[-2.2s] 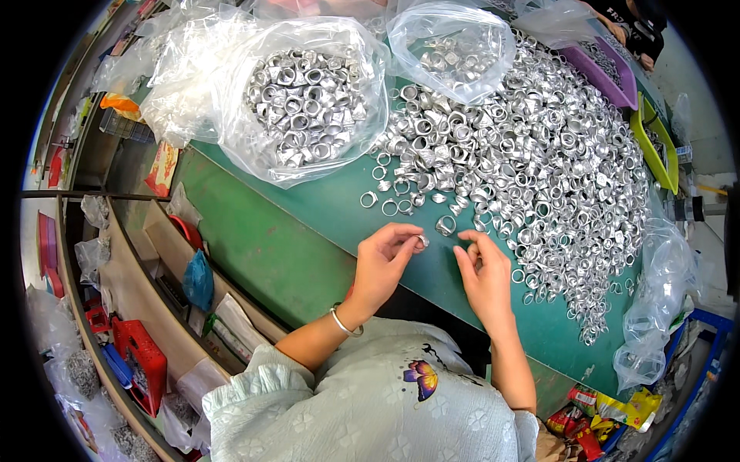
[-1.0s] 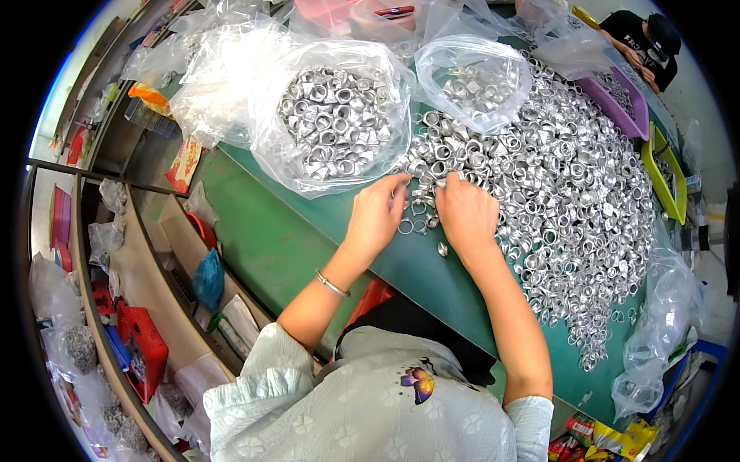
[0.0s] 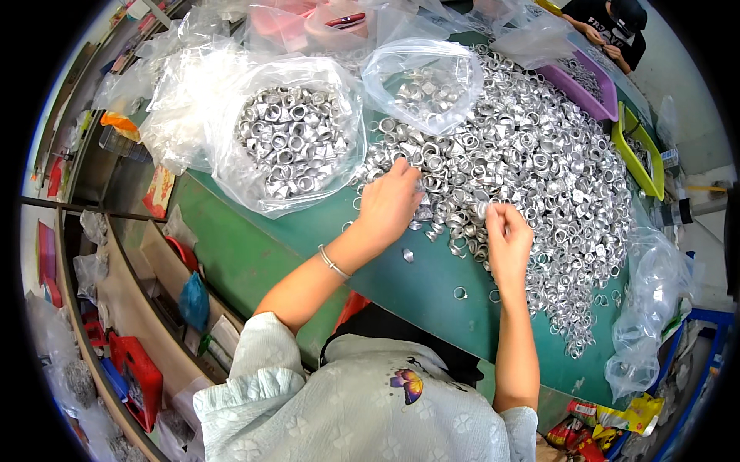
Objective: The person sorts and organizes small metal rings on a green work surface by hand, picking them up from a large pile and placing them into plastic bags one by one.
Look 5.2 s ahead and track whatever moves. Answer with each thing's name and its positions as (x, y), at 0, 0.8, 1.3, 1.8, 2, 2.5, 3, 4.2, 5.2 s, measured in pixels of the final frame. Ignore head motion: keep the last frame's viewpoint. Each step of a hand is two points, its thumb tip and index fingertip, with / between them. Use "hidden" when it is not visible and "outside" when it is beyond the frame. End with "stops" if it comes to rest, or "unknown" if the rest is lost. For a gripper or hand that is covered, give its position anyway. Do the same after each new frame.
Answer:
bunch of silver rings: (413, 259) (427, 266) (412, 267) (425, 279) (430, 273) (432, 259) hidden (444, 156) (435, 211)
few silver rings: (484, 209) (505, 237) (516, 255) hidden hidden hidden hidden hidden hidden
left hand: (421, 194)/(416, 179) (435, 233)/(456, 236) (422, 220)/(430, 245) (436, 237)/(449, 250) (441, 237)/(453, 248) (443, 225)/(452, 235) (457, 172)/(454, 162) (453, 159)/(444, 150) (447, 188)/(455, 182)
right hand: (488, 210)/(486, 216) (498, 237)/(495, 228) (529, 238)/(511, 233) (512, 234)/(511, 227) (493, 178)/(503, 180) (499, 177)/(502, 180) (497, 187)/(502, 189) (492, 214)/(484, 211) (506, 199)/(507, 197)

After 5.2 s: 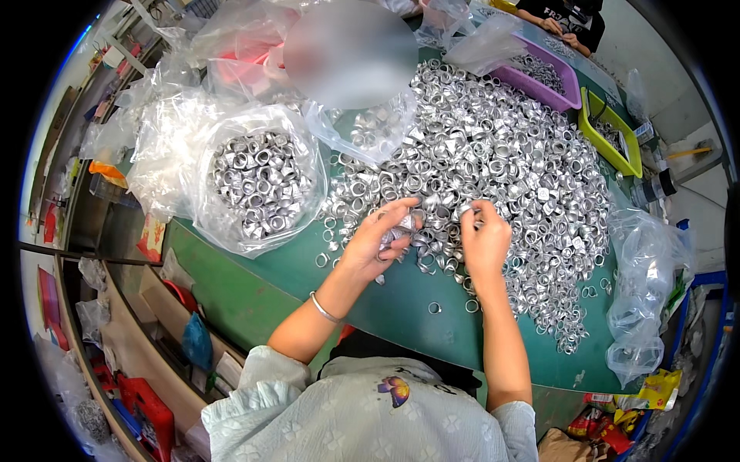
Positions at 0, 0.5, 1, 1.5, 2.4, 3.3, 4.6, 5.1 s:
bunch of silver rings: (398, 233) (431, 268) hidden hidden hidden hidden hidden hidden
left hand: (404, 209)/(414, 202) (453, 278)/(459, 247) (256, 154)/(246, 141) (344, 186)/(348, 173) (398, 195)/(398, 190) (439, 266)/(437, 260) (438, 182)/(466, 163) (455, 171)/(465, 152)
right hand: (468, 209)/(470, 207) (460, 255)/(450, 261) (475, 261)/(457, 264) (450, 218)/(461, 212) (647, 247)/(653, 249) (465, 257)/(458, 271) (485, 199)/(490, 192) (499, 166)/(509, 170)

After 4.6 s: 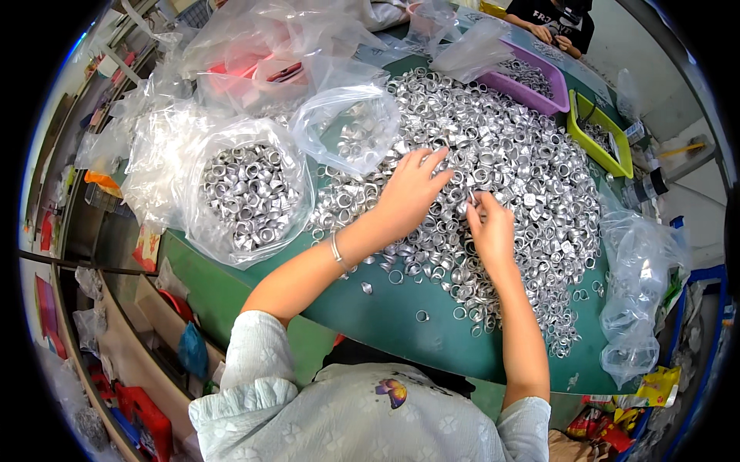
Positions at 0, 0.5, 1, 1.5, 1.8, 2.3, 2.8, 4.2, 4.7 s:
bunch of silver rings: hidden hidden hidden (450, 174) (461, 240) (465, 220) (468, 202) hidden hidden
left hand: (424, 191)/(451, 171) (440, 179)/(450, 160) (462, 229)/(475, 207) (466, 184)/(470, 164) (478, 247)/(480, 230) (474, 174)/(472, 165) (490, 210)/(478, 206) (314, 182)/(307, 164) (502, 242)/(508, 223)
right hand: (471, 206)/(476, 199) (484, 173)/(495, 177) (478, 217)/(472, 222) (506, 179)/(503, 183) (485, 241)/(473, 244) (498, 200)/(500, 199) (524, 234)/(524, 244) (507, 223)/(513, 208) (506, 233)/(499, 241)

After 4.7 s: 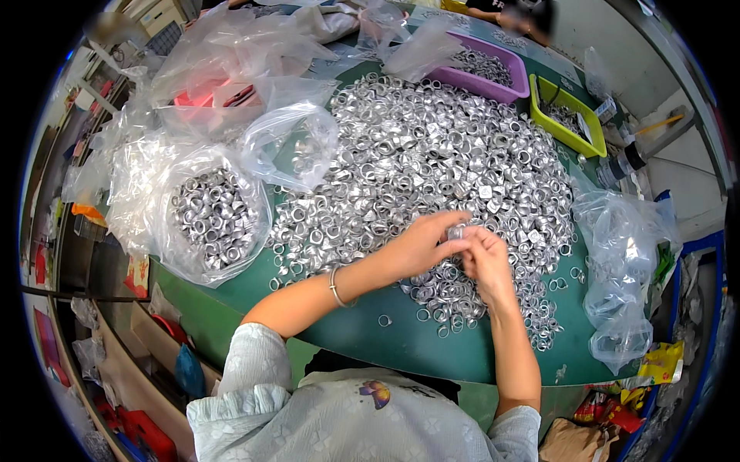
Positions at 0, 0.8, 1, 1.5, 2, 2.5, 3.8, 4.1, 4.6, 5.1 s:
few silver rings: hidden (501, 309) (500, 327) hidden hidden hidden hidden hidden hidden hidden
silver signet rings: (454, 233) (454, 280) (451, 288) (421, 294) hidden hidden (418, 277) (410, 278) (398, 281) (394, 286)
few silver rings: hidden hidden hidden hidden hidden hidden (531, 312) (523, 302) (509, 286) (517, 297)
left hand: (460, 239)/(464, 219) (457, 290)/(468, 281) (456, 295)/(468, 287) (437, 298)/(446, 297) (433, 298)/(448, 283) (412, 307)/(423, 297) (415, 287)/(421, 274) (408, 289)/(412, 283) (391, 288)/(397, 277) (398, 287)/(399, 277)
right hand: (465, 230)/(458, 239) (522, 284)/(506, 277) (516, 303)/(500, 296) (626, 296)/(622, 285) (465, 329)/(475, 306) (485, 281)/(490, 274) (543, 293)/(535, 292) (527, 295)/(527, 291) (505, 287)/(512, 283) (515, 296)/(512, 297)

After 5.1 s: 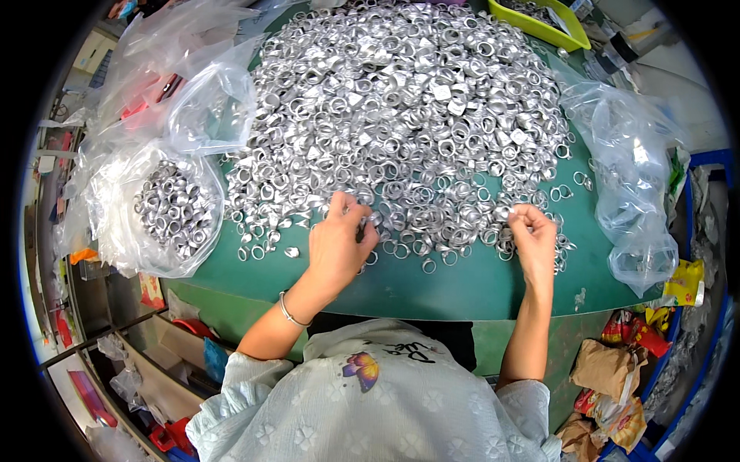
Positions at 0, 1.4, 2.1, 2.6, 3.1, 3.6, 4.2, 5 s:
silver signet rings: (363, 225) (424, 270) hidden hidden hidden hidden hidden hidden
few silver rings: (512, 214) (448, 271) (465, 279) (517, 276) hidden hidden hidden hidden
left hand: (367, 225)/(366, 213) (418, 274)/(443, 260) (171, 195)/(154, 189) (165, 192)/(151, 188) (171, 194)/(153, 191) (415, 243)/(427, 204) (405, 235)/(421, 214) (387, 252)/(401, 239)
right hand: (510, 213)/(506, 214) (452, 266)/(444, 267) (470, 247)/(455, 251) (528, 280)/(526, 251) (621, 195)/(625, 187) (475, 256)/(481, 225) (499, 258)/(502, 236) (468, 248)/(472, 241)

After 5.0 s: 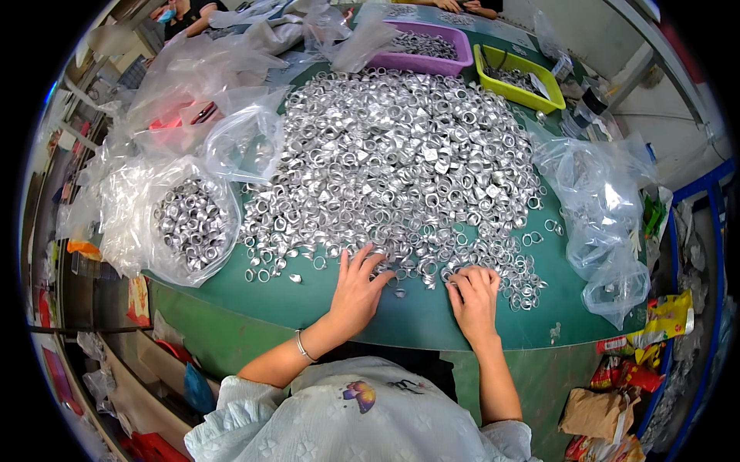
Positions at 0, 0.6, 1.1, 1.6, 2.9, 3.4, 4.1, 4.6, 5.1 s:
small bunch of silver rings: hidden hidden hidden (425, 301) (387, 308) (402, 310) (376, 312) (392, 309) (395, 303)
left hand: (379, 288)/(391, 276) (357, 294)/(359, 283) (385, 292)/(394, 279) (420, 318)/(426, 286) (386, 317)/(397, 301) (399, 322)/(406, 290) (384, 309)/(397, 306) (408, 318)/(411, 295) (397, 311)/(400, 297)
right hand: (449, 287)/(452, 280) (463, 288)/(469, 277) (449, 280)/(451, 277) (443, 297)/(433, 301) (426, 287)/(429, 276) (413, 320)/(413, 307) (416, 278)/(419, 268) (414, 308)/(412, 302) (428, 302)/(429, 292)

